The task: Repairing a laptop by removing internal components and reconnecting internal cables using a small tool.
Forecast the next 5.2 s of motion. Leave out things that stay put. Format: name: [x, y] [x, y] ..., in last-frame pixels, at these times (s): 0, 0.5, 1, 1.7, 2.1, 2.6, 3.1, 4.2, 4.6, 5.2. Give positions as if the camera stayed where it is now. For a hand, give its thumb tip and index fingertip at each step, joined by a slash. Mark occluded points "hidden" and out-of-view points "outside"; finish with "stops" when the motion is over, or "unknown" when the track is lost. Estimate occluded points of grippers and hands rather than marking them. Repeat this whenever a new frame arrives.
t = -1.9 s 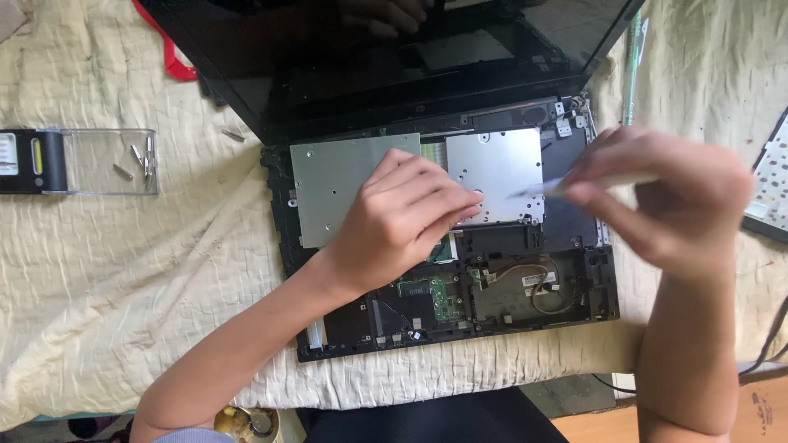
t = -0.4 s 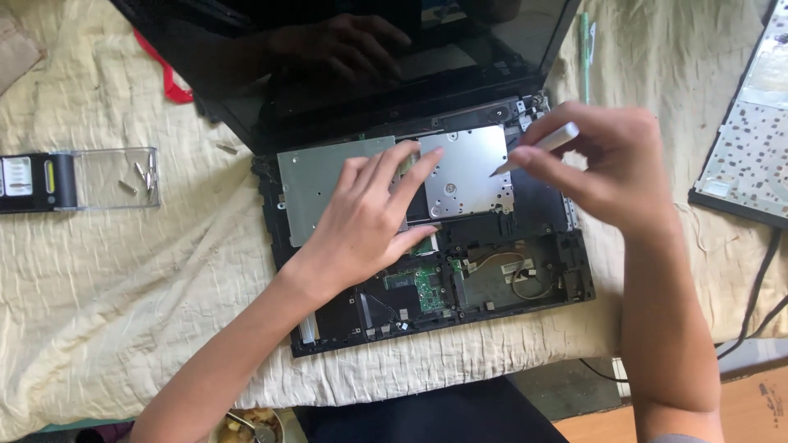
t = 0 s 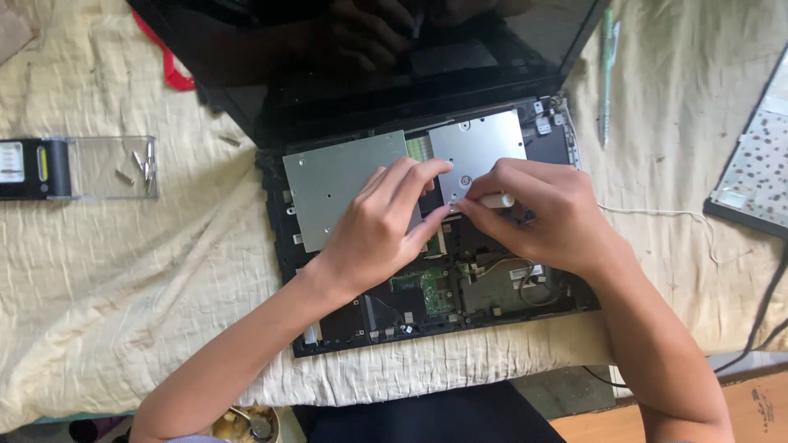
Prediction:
small white screwdriver: [489, 202] [485, 203] [469, 208] [454, 211] [454, 213] [457, 214] [459, 215] stops
left hand: [447, 214]/[448, 171] [443, 222]/[442, 181] [447, 217]/[444, 183] stops
right hand: [461, 204]/[481, 204] [459, 208]/[476, 206] [456, 209]/[462, 201] [451, 213]/[446, 198] [447, 214]/[455, 205] [463, 218]/[431, 192] [439, 222]/[454, 201] [449, 218]/[471, 209] [457, 209]/[459, 193] [454, 215]/[450, 187]

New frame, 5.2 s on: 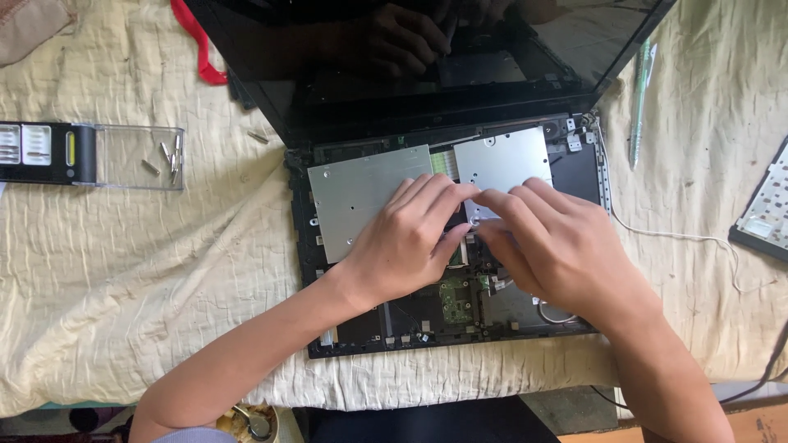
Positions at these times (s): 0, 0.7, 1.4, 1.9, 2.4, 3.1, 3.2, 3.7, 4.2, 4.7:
small white screwdriver: [492, 221] [494, 221] [496, 221] [507, 222] [520, 221] [489, 219] [493, 221] [491, 219] [514, 222] [520, 215]
right hand: [483, 224]/[481, 196] [484, 222]/[483, 196] [495, 224]/[486, 204] [484, 229]/[494, 208] [502, 223]/[497, 204] [484, 216]/[488, 206] [473, 229]/[487, 204] [491, 220]/[485, 202] [495, 218]/[492, 201] [497, 217]/[495, 196]

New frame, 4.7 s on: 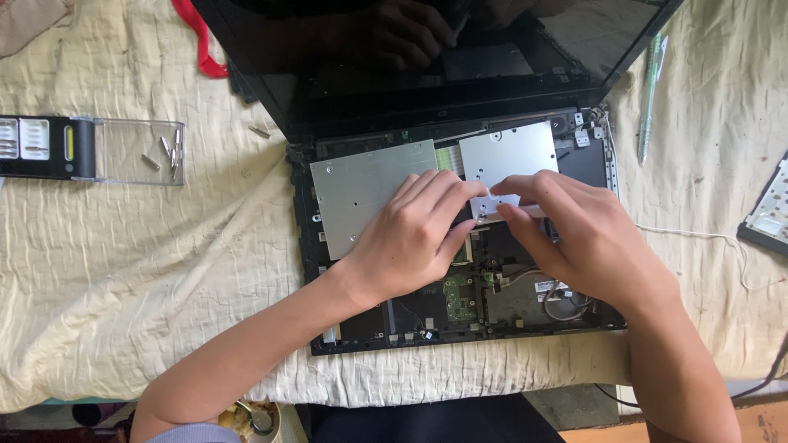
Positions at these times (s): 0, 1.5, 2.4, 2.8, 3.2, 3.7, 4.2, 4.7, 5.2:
small white screwdriver: [529, 212] [636, 115] [612, 187] [610, 182] [608, 184] [607, 198] [573, 203] stops
left hand: [475, 220]/[481, 194] [470, 226]/[481, 195] [471, 222]/[481, 205] stops
right hand: [505, 214]/[503, 193] [605, 105]/[623, 106] [583, 195]/[595, 192] [585, 184]/[600, 187] [584, 184]/[599, 187] [589, 213]/[600, 206] [582, 209]/[569, 189] [559, 208]/[576, 188] [581, 222]/[575, 204]

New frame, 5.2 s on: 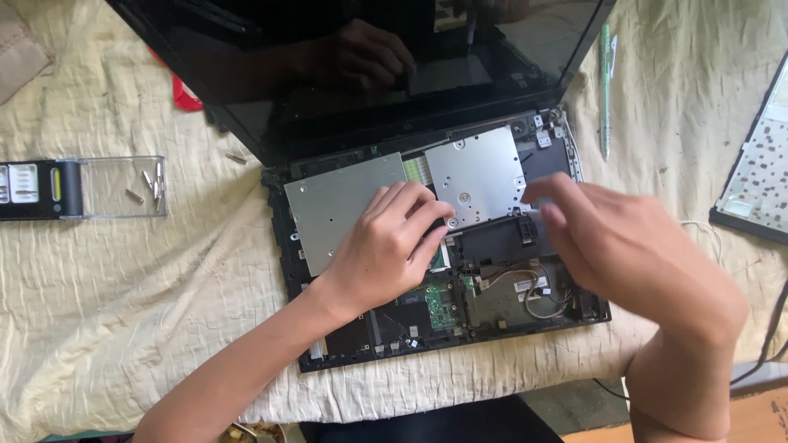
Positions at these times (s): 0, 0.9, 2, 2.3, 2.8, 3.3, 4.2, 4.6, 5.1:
small white screwdriver: [540, 204] [534, 204] [551, 197] [549, 207] [562, 196] [557, 204] [606, 156] [585, 133] [580, 135]
right hand: [543, 220]/[537, 203] [537, 214]/[528, 199] [532, 207]/[549, 195] [540, 213]/[540, 196] [540, 200]/[555, 186] [544, 213]/[540, 197] [606, 154]/[591, 155] [575, 138]/[575, 131] [572, 138]/[571, 131]

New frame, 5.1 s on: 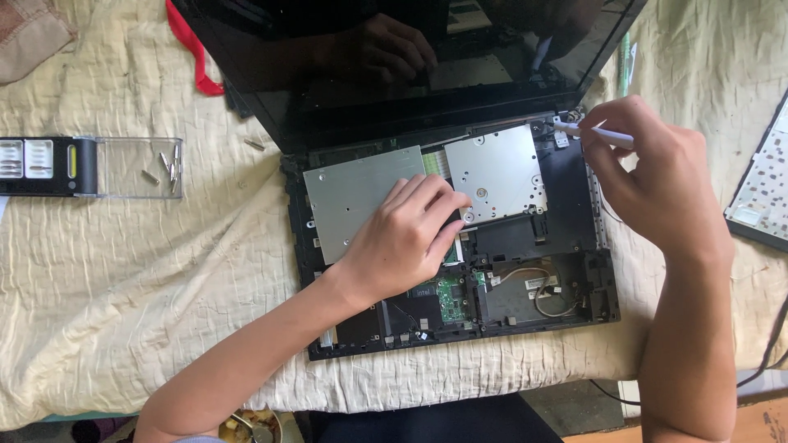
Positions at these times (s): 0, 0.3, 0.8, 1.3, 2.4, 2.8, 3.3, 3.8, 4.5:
small white screwdriver: [600, 134] [601, 131] [631, 122] hidden [696, 130] [672, 152] [653, 159] [758, 112] [730, 147]
perforated silver cover plate: [495, 175] [495, 175] [495, 175] [499, 173] [604, 178] [595, 203] [577, 210] [660, 145] [656, 135]
laptop optical drive: [426, 194] [426, 194] [426, 194] [426, 194] [426, 194] [426, 194] [424, 190] [436, 201] [401, 216]
left hand: [459, 222]/[462, 208] [457, 221]/[462, 209] [461, 226]/[466, 200] [457, 218]/[468, 180] [459, 218]/[470, 177] [455, 221]/[445, 138] [460, 228]/[446, 144] [480, 238]/[446, 176] [456, 217]/[469, 219]
right hand: [592, 137]/[590, 131] [595, 139]/[594, 126] [607, 126]/[601, 150] [469, 229]/[482, 165] [641, 124]/[643, 123] [618, 154]/[617, 155] [609, 161]/[607, 167] [726, 99]/[721, 103] [727, 93]/[718, 101]

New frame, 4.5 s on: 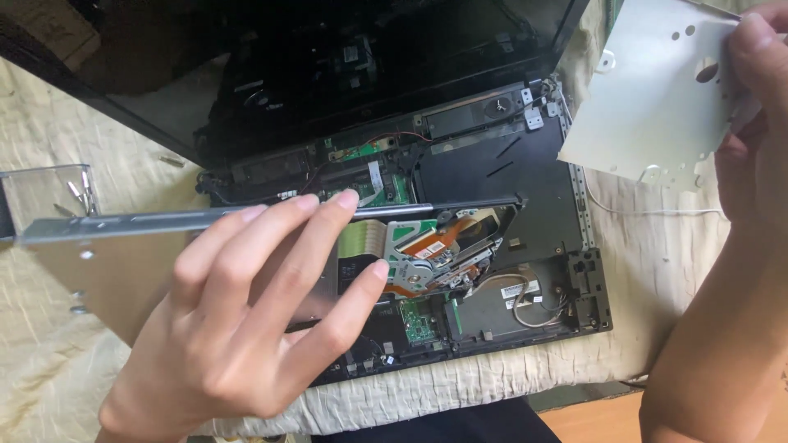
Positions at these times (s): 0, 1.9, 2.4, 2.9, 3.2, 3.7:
small white screwdriver: [749, 111] [765, 59] [748, 56] [740, 55] [740, 54] [702, 73]
perforated silver cover plate: [653, 96] [622, 102] [609, 102] [611, 107] [608, 104] [590, 111]
laptop optical drive: [302, 262] [284, 362] [304, 294] [296, 296] [338, 309] [368, 229]
left hand: [362, 266]/[377, 269] outside [347, 362]/[325, 320] [304, 385]/[278, 210] [378, 386]/[350, 268] [398, 281]/[377, 200]
right hand: [747, 37]/[735, 46] [713, 42]/[719, 36] [693, 43]/[698, 35] [685, 43]/[692, 37] [680, 47]/[688, 39] [654, 54]/[664, 58]

